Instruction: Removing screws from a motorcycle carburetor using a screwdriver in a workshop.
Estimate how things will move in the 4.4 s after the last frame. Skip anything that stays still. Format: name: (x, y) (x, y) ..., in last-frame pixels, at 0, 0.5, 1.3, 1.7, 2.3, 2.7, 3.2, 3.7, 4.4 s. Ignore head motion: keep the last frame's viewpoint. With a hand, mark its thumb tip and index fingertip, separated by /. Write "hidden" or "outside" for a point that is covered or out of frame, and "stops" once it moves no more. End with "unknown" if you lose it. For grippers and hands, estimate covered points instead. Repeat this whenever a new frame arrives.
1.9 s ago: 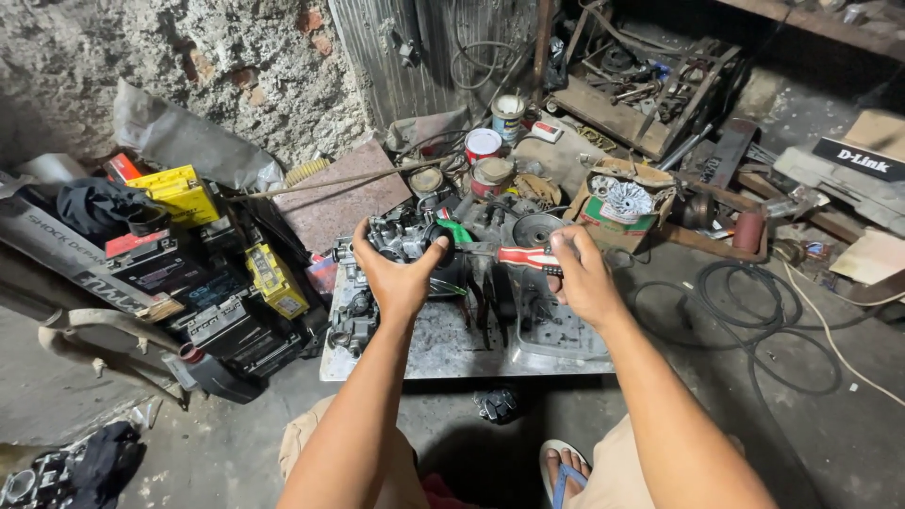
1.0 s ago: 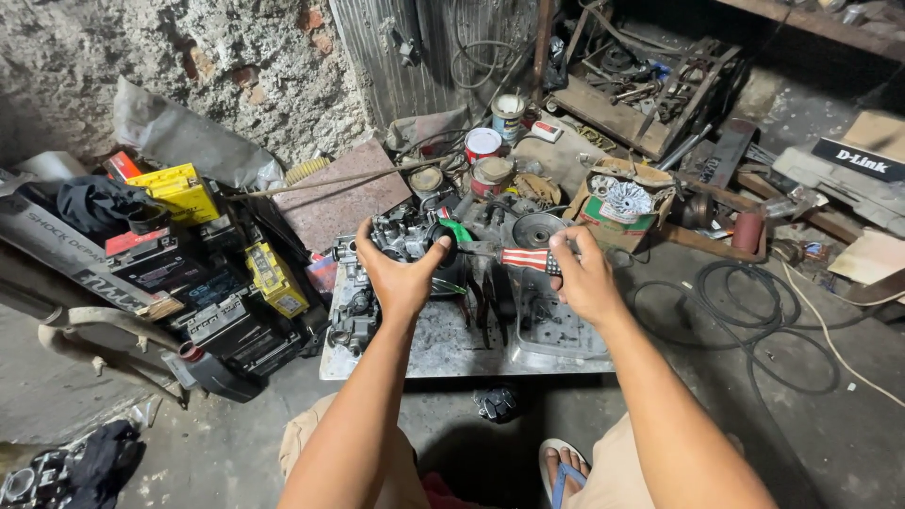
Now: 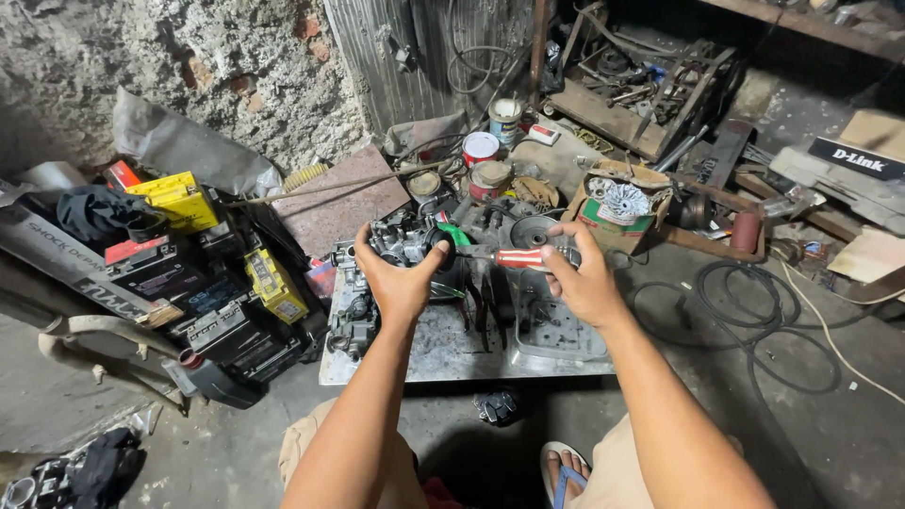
stars-and-stripes screwdriver: (518, 257) (517, 255) (517, 257) (516, 256) (516, 254) (512, 258) (506, 261) (506, 264) (498, 282)
round black carburetor cap: (441, 250) (441, 248) (441, 248) (440, 249) (435, 243) (427, 249) (424, 250) (427, 253) (422, 247)
left hand: (445, 249)/(369, 225) (442, 247)/(369, 225) (442, 247)/(368, 224) (442, 246)/(368, 226) (440, 242)/(361, 213) (430, 245)/(354, 225) (428, 249)/(348, 226) (431, 253)/(350, 227) (415, 243)/(347, 233)
right hand: (546, 252)/(547, 237) (544, 252)/(552, 234) (550, 243)/(548, 243) (541, 252)/(552, 239) (543, 252)/(554, 229) (541, 255)/(547, 236) (541, 250)/(538, 243) (539, 257)/(537, 243) (516, 308)/(506, 290)

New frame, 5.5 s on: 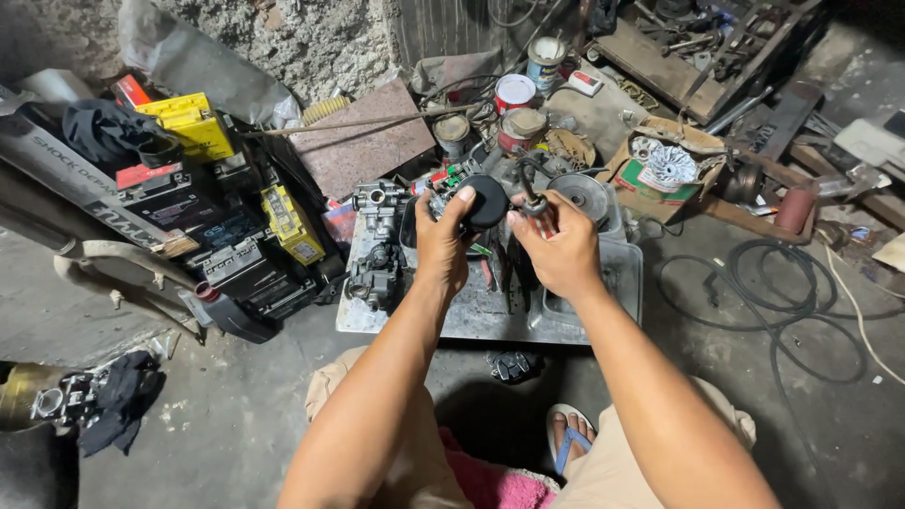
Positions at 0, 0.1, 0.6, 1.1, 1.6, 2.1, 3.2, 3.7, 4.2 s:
metal carburetor body: (455, 215) (456, 214) (472, 218) (526, 218) (559, 235) (552, 236) stops
stars-and-stripes screwdriver: (532, 198) (527, 198) (536, 194) (589, 202) (632, 220) (627, 222) (608, 225) (649, 207) (602, 252)
round black carburetor cap: (482, 202) (483, 201) (495, 205) (547, 208) (580, 220) (569, 222) (578, 227) (627, 194) (582, 263)
left hand: (472, 189)/(427, 190) (474, 191)/(432, 189) (483, 191)/(450, 190) (542, 193)/(509, 198) (574, 199)/(537, 214) (559, 206)/(541, 218) (560, 213)/(522, 223) (552, 201)/(532, 216) (550, 200)/(530, 215)
right hand: (512, 219)/(517, 208) (516, 218)/(519, 208) (530, 213)/(530, 203) (588, 220)/(591, 206) (610, 232)/(623, 224) (618, 236)/(619, 244) (556, 257)/(586, 194) (613, 194)/(627, 212) (615, 240)/(604, 264)

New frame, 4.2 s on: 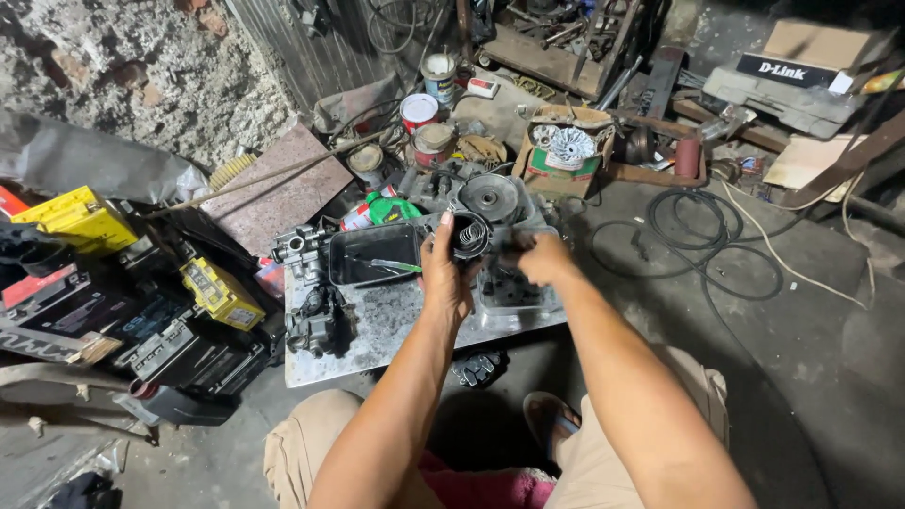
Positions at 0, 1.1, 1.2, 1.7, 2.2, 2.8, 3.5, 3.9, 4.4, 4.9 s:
metal carburetor body: (460, 238) (466, 241) (465, 240) (445, 231) (441, 236) (452, 226) (449, 224) (444, 224) (436, 223) (418, 221)
stars-and-stripes screwdriver: (520, 243) (517, 251) (518, 246) (503, 211) (541, 198) (529, 195) (504, 208) (516, 202) (533, 212) (518, 248)
round black carburetor cap: (506, 259) hidden hidden hidden (528, 279) stops
metal coil spring: (472, 235) (480, 238) (481, 236) (498, 232) (513, 227) hidden hidden hidden hidden hidden
round rubber diaphragm with slide: (468, 236) (476, 240) (477, 239) (471, 236) (466, 234) (468, 224) (481, 224) (489, 229) (518, 244) (512, 276)
left hand: (446, 212)/(440, 227) (458, 214)/(435, 230) (460, 215)/(432, 231) (473, 214)/(426, 223) (461, 213)/(415, 231) (449, 208)/(421, 218) (473, 217)/(422, 208) (467, 211)/(423, 205) (406, 198)/(409, 215) (353, 201)/(434, 197)
right hand: (528, 230)/(527, 254) (522, 274)/(537, 257) (523, 270)/(537, 257) (484, 232)/(494, 215) (530, 211)/(538, 214) (507, 208)/(516, 206) (498, 225)/(509, 229) (498, 222)/(505, 224) (534, 236)/(543, 238) (520, 270)/(530, 260)

